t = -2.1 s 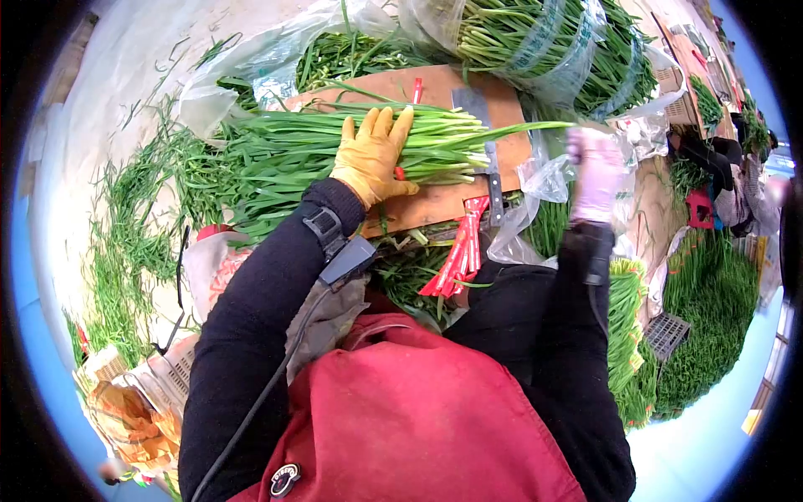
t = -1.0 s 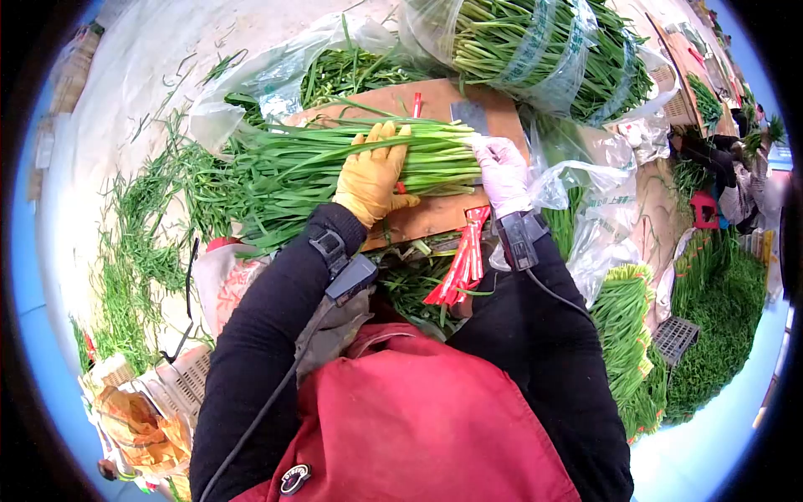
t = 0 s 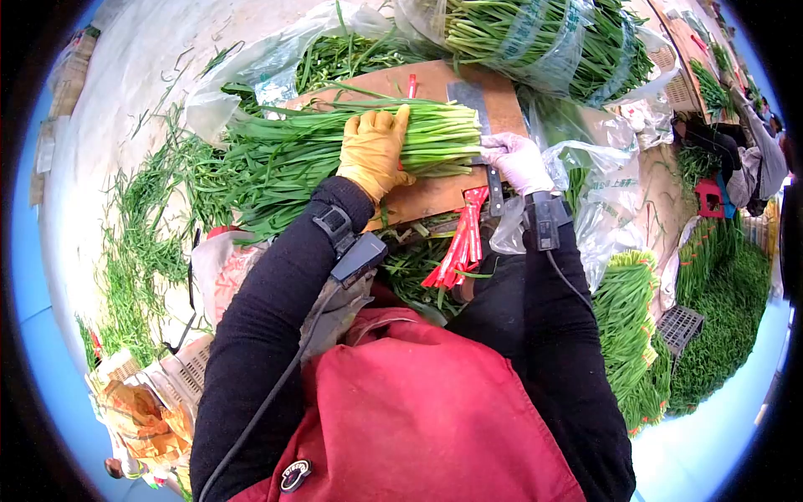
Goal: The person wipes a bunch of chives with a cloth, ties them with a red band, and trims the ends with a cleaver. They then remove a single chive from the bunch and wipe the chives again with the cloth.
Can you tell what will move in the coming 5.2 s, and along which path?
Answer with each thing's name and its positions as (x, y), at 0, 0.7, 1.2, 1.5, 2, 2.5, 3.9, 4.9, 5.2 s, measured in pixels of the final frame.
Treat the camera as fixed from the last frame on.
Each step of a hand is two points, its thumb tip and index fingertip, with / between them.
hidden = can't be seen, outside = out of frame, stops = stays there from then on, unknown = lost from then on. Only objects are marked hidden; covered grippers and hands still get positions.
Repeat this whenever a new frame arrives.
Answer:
bunch of green chives: (343, 151) (339, 150) (337, 149) (338, 147) (339, 148) (338, 153) (337, 152) (327, 145) (326, 144)
red tie band: (412, 90) (412, 90) (412, 90) (412, 90) (412, 90) (412, 90) (345, 146) (323, 81) (347, 97)
left hand: (406, 180)/(407, 106) (408, 184)/(411, 100) (406, 184)/(410, 103) (408, 185)/(415, 102) (407, 184)/(414, 106) (405, 189)/(413, 101) (407, 175)/(396, 110) (392, 150)/(385, 103) (392, 152)/(379, 98)

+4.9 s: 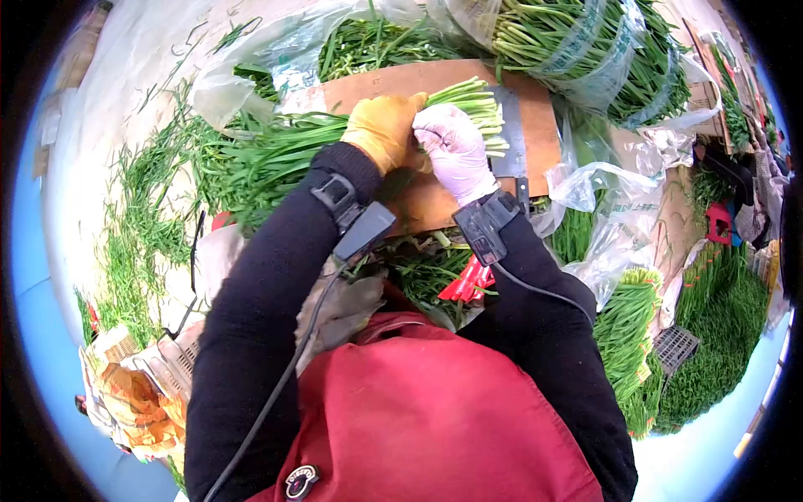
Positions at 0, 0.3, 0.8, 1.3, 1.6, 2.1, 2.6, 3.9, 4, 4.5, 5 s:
red tie band: (419, 141) (421, 118) (428, 156) (425, 133) (424, 132) (422, 128) (424, 147) hidden hidden hidden hidden
steel cleaver with black handle: (509, 144) (509, 144) (509, 144) (509, 144) (509, 144) (509, 144) (509, 144) (492, 140) (485, 132) (493, 132) (492, 136)
left hand: (423, 157)/(420, 104) (423, 159)/(413, 97) (412, 168)/(416, 85) (423, 173)/(421, 120) (426, 145)/(415, 113) (420, 149)/(418, 119) (433, 163)/(427, 121) (422, 180)/(401, 92) stops
right hand: (421, 133)/(420, 124) (432, 168)/(437, 165) (431, 173)/(433, 168) (427, 149)/(428, 143) (423, 147)/(428, 141) (418, 137)/(419, 127) (430, 161)/(426, 147) (490, 186)/(500, 155) (490, 183)/(497, 152) (502, 158)/(495, 128) (460, 163)/(458, 152)

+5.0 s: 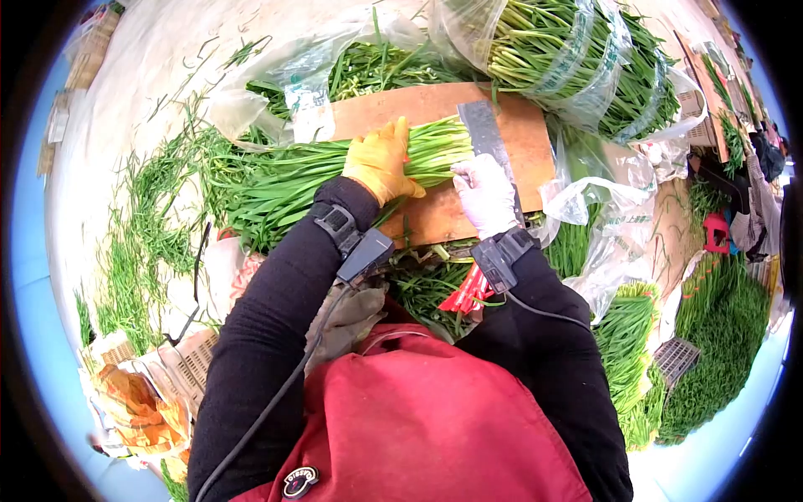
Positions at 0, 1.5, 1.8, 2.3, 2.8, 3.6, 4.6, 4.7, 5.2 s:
red tie band: hidden hidden (406, 163) (404, 166) (407, 172) (412, 182) stops
left hand: (419, 194)/(402, 118) (421, 192)/(417, 126) (412, 187)/(398, 114) (405, 195)/(401, 115) (405, 175)/(407, 125) (410, 183)/(405, 140) (415, 199)/(405, 149) stops
right hand: (458, 179)/(457, 169) (364, 168)/(336, 129) (419, 190)/(414, 178) (414, 187)/(409, 178) (404, 182)/(402, 164) (422, 176)/(421, 169) (499, 184)/(499, 183) (482, 164)/(481, 152) (497, 177)/(499, 180)

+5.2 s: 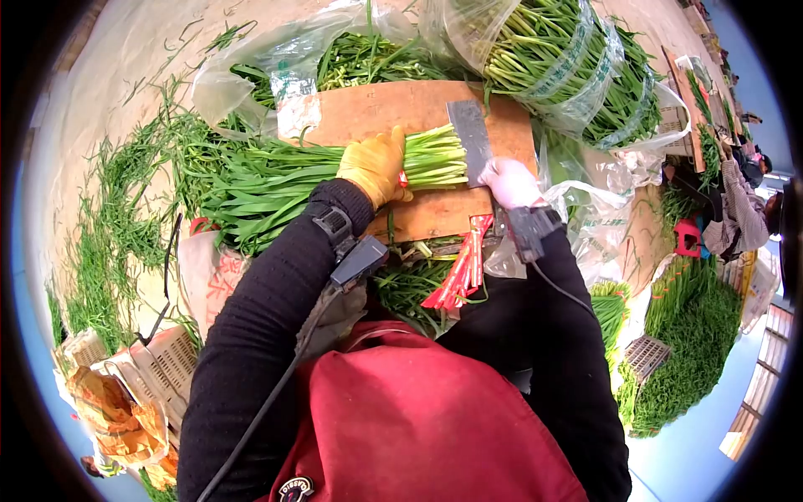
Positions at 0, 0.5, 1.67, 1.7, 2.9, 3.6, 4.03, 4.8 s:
bunch of green chives: (341, 176) (339, 174) (334, 172) (335, 170) (335, 160) stops
red tie band: (403, 179) (403, 178) (396, 164) (396, 163) (398, 155) (394, 152) (394, 150) (395, 158)
left hand: (404, 195)/(397, 142) (397, 184)/(396, 141) (398, 178)/(390, 135) (398, 178)/(390, 134) (404, 165)/(393, 125) (403, 165)/(391, 123) (391, 158)/(394, 140) (389, 139)/(391, 140)
right hand: (484, 176)/(485, 180) (414, 191)/(417, 180) (395, 172)/(395, 161) (395, 171)/(395, 161) (397, 156)/(392, 147) (391, 157)/(397, 151) (397, 161)/(397, 155) (401, 156)/(401, 149)

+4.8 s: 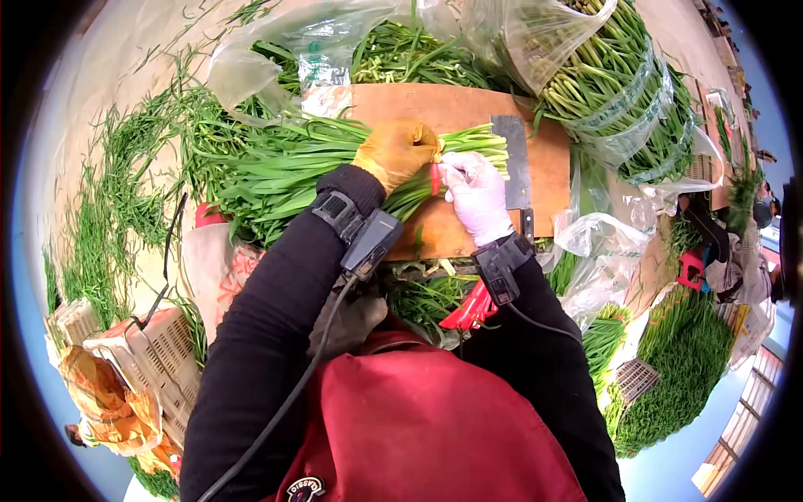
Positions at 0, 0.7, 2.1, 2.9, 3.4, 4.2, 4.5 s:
bunch of green chives: (364, 166) (360, 171) (361, 175) (362, 171) (364, 167) (396, 172) (413, 171)
red tie band: (435, 173) (436, 176) (438, 159) (440, 167) (438, 183) (451, 167) (454, 161)
left hand: (431, 151)/(433, 153) (434, 154)/(433, 153) (435, 185)/(449, 177) (435, 190)/(431, 189) (435, 185)/(439, 180) (431, 171)/(456, 158) (440, 185)/(455, 180)
right hand: (442, 173)/(443, 165) (434, 178)/(445, 185) (440, 195)/(442, 192) (439, 148)/(442, 146) (442, 147)/(446, 144) (431, 180)/(432, 183) (462, 181)/(460, 183)

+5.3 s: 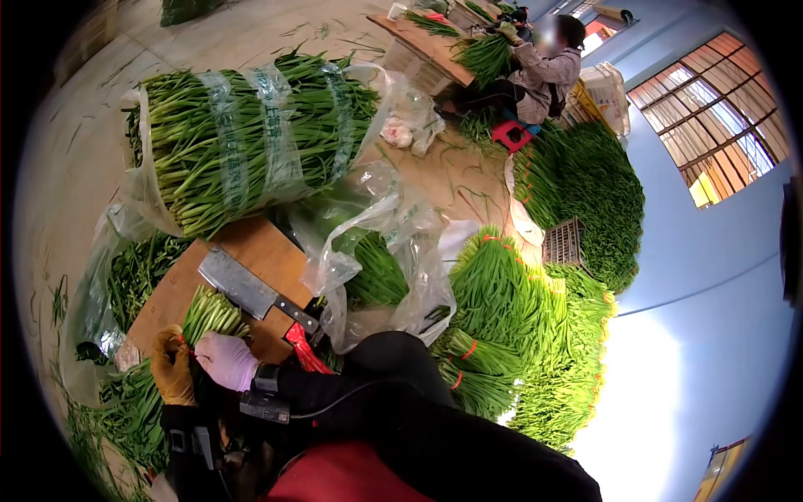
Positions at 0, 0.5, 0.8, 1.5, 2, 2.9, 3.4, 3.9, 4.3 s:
bunch of green chives: (173, 366) (182, 362) (185, 360) (185, 359) (183, 360) (172, 384) (176, 390) (173, 391) (171, 378)
red tie band: (186, 341) hidden hidden hidden hidden (196, 356) (199, 361) (195, 364) hidden
left hand: (180, 346)/(177, 336) (174, 335)/(173, 321) (173, 336)/(176, 324) (174, 334)/(176, 323) (173, 332)/(176, 324) (206, 350)/(179, 323) (217, 386)/(170, 328) (205, 390)/(168, 333) (233, 350)/(188, 291)
right hand: (200, 357)/(205, 357) (202, 358)/(208, 358) (203, 360)/(207, 359) (203, 361)/(205, 359) (203, 358)/(207, 358) (234, 363)/(233, 357) (226, 347)/(223, 346) (217, 380)/(209, 374) (274, 303)/(269, 275)

